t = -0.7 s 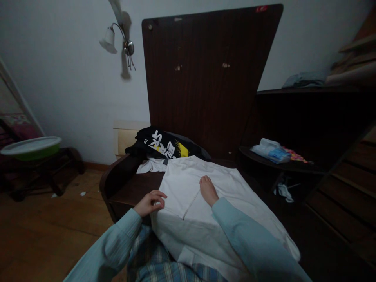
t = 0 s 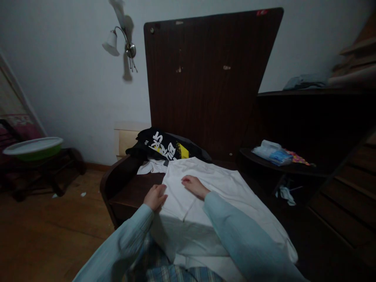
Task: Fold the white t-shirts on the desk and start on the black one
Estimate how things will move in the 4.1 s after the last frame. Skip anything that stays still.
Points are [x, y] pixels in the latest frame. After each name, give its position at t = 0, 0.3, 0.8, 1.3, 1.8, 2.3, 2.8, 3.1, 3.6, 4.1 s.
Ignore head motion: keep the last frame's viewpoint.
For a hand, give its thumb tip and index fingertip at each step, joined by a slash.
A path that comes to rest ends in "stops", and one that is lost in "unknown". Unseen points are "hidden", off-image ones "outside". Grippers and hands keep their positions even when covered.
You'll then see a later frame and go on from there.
white shirt: [203, 213] [197, 213] [197, 215] [203, 217] [206, 200] [208, 213] [206, 213] [212, 213] [228, 217] [228, 220]
left hand: [165, 196]/[165, 187] [166, 192]/[170, 182] [177, 204]/[177, 198] [181, 209]/[184, 204] [222, 226]/[216, 226] [202, 198]/[197, 186] [202, 199]/[197, 187] [201, 200]/[198, 187] [222, 199]/[223, 189] [225, 201]/[226, 193]
right hand: [183, 184]/[181, 183] [180, 172]/[180, 178] [181, 174]/[180, 176] [187, 166]/[186, 168] [203, 172]/[203, 171] [202, 175]/[198, 171] [194, 163]/[193, 163] [202, 164]/[201, 160] [244, 184]/[248, 187] [236, 179]/[234, 175]

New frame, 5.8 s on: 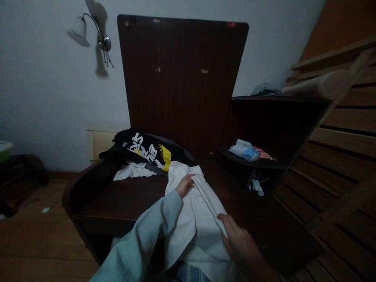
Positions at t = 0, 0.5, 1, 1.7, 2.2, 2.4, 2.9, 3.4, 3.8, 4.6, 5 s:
white shirt: [200, 215] [196, 215] [194, 217] [193, 215] [193, 215] [193, 216] [194, 216] [193, 215] [194, 215] [192, 213] [191, 212]
left hand: [193, 181]/[194, 175] [191, 188]/[197, 174] [196, 187]/[191, 178] [169, 182]/[167, 185] [165, 180]/[165, 183] [167, 181]/[166, 181] [175, 187]/[176, 182] stops
right hand: [224, 238]/[212, 221] [205, 199]/[201, 191] [201, 207]/[200, 196] [205, 184]/[207, 188] [207, 183]/[209, 187] [205, 184]/[206, 181] [203, 191]/[201, 184] [223, 227]/[224, 228] [225, 224]/[229, 229] [207, 235]/[199, 234] [196, 235]/[189, 233]

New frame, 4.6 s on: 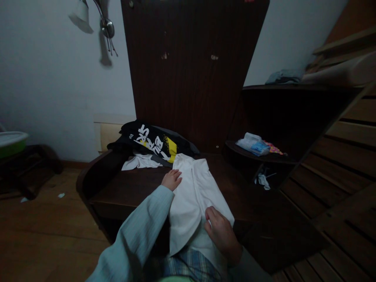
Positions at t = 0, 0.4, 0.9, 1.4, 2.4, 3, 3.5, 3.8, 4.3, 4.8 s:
left hand: [181, 178]/[182, 173] [180, 178]/[181, 173] [184, 180]/[184, 175] [202, 190]/[199, 180] [198, 185]/[199, 178] [197, 187]/[199, 181] [198, 187]/[198, 184] [196, 190]/[196, 187] [198, 188]/[198, 182] [199, 188]/[198, 181]
right hand: [212, 224]/[204, 222] [201, 223]/[195, 221] [205, 194]/[203, 195] [193, 168]/[192, 166] [194, 166]/[193, 168] [191, 165]/[190, 164] [185, 162]/[182, 158] [178, 160]/[174, 156] [179, 158]/[177, 152] [188, 171]/[188, 165]

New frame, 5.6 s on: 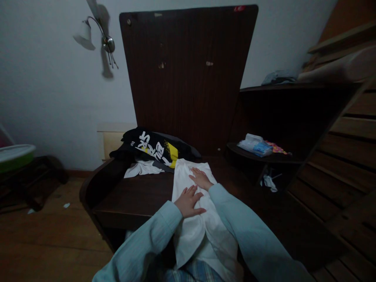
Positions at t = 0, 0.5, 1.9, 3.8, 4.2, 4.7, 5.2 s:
white shirt: [203, 218] [201, 216] [201, 212] [205, 201] [207, 204] stops
left hand: [205, 212]/[202, 196] [198, 201]/[197, 198] [188, 195]/[189, 197] [191, 171]/[191, 160] [198, 186]/[200, 180] [203, 187]/[199, 179] [203, 183]/[199, 176]
right hand: [189, 175]/[191, 169] [190, 175]/[190, 169] [200, 171]/[197, 166] unknown

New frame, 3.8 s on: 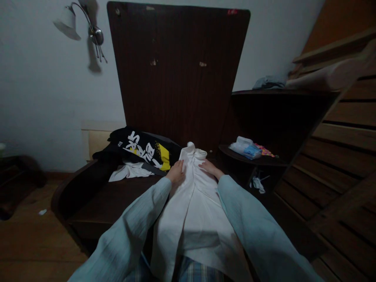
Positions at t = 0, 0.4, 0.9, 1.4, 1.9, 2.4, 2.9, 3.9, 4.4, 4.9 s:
white shirt: [196, 205] [197, 209] [199, 210] [198, 208] [199, 207] [201, 209] stops
left hand: [182, 174]/[183, 163] [188, 190]/[191, 184] [193, 191]/[190, 182] [194, 187]/[191, 179] [198, 193]/[194, 196] [201, 201]/[200, 204] [204, 206]/[203, 206] [202, 197]/[204, 194] [196, 198]/[204, 192] [202, 195]/[206, 192]

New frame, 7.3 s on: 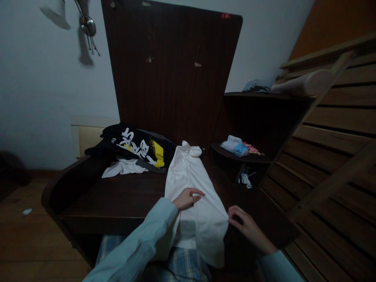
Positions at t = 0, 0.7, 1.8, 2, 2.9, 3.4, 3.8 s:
left hand: [200, 198]/[204, 197] [200, 202]/[198, 187] [172, 203]/[173, 205] [168, 212]/[168, 211] [168, 196]/[169, 199] [168, 207]/[169, 207] [169, 212]/[169, 208]
right hand: [228, 218]/[231, 222] [219, 216]/[215, 212] [190, 195]/[192, 193] [189, 197]/[188, 196] [190, 210]/[190, 209] [189, 210]/[190, 208] [188, 213]/[189, 208]

